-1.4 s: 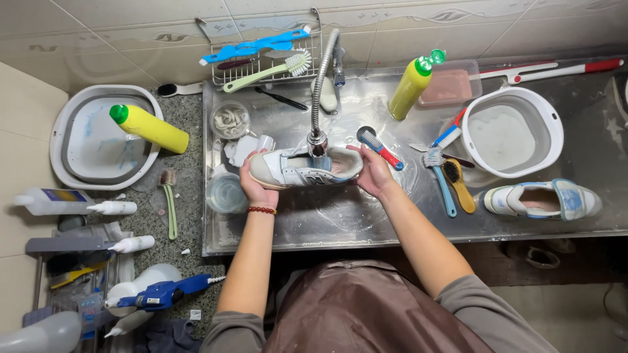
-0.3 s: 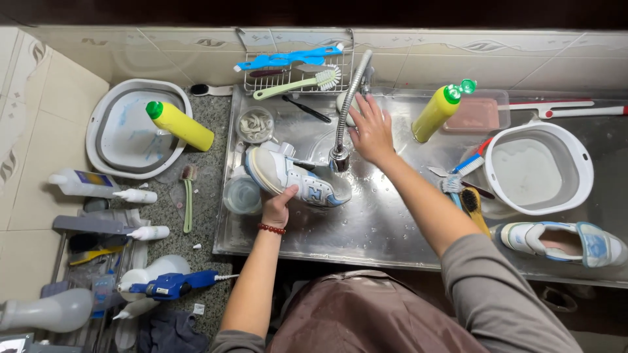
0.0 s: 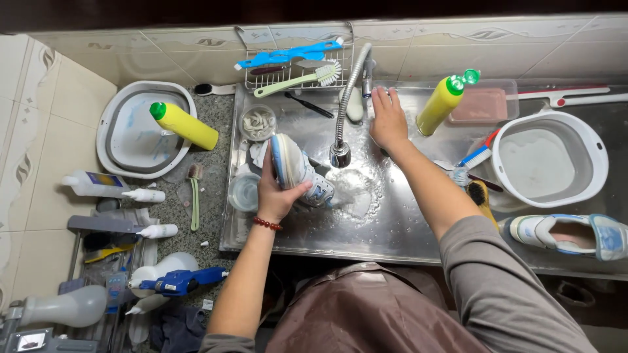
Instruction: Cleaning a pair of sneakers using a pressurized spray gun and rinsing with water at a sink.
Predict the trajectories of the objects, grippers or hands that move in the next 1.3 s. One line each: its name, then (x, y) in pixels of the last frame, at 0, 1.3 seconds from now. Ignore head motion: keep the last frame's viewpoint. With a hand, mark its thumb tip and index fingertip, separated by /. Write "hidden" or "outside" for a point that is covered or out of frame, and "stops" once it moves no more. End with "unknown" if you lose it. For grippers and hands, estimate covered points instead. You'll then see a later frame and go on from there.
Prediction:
white and blue sneaker: (297, 175) (415, 131)
left hand: (309, 182)/(277, 143) (374, 160)/(392, 157)
right hand: (374, 119)/(372, 90) (438, 153)/(413, 143)

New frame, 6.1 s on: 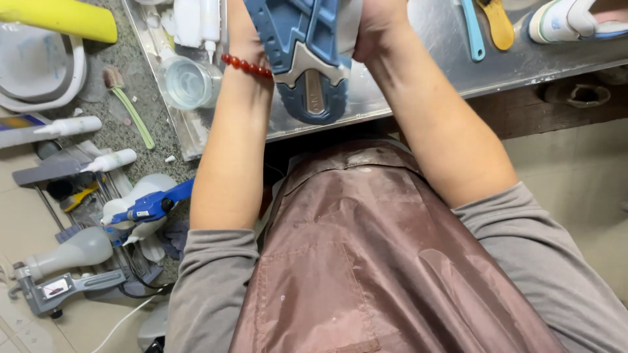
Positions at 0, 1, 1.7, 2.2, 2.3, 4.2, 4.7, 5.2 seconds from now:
white and blue sneaker: (309, 44) (184, 14) (159, 26) (153, 28) (152, 29) hidden (212, 62) (149, 50)
left hand: outside (206, 50)/outside (193, 66)/(92, 30) (189, 68)/(86, 41) (189, 68)/(87, 41) unknown

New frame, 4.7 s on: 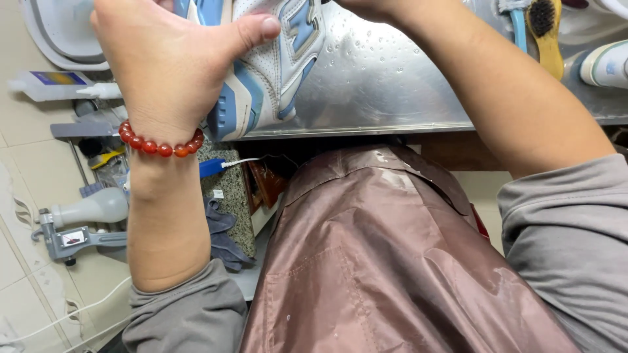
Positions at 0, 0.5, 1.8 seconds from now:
white and blue sneaker: (260, 54) (199, 30) (286, 13)
left hand: (253, 26)/(203, 2) (197, 53)/outside (290, 85)/outside

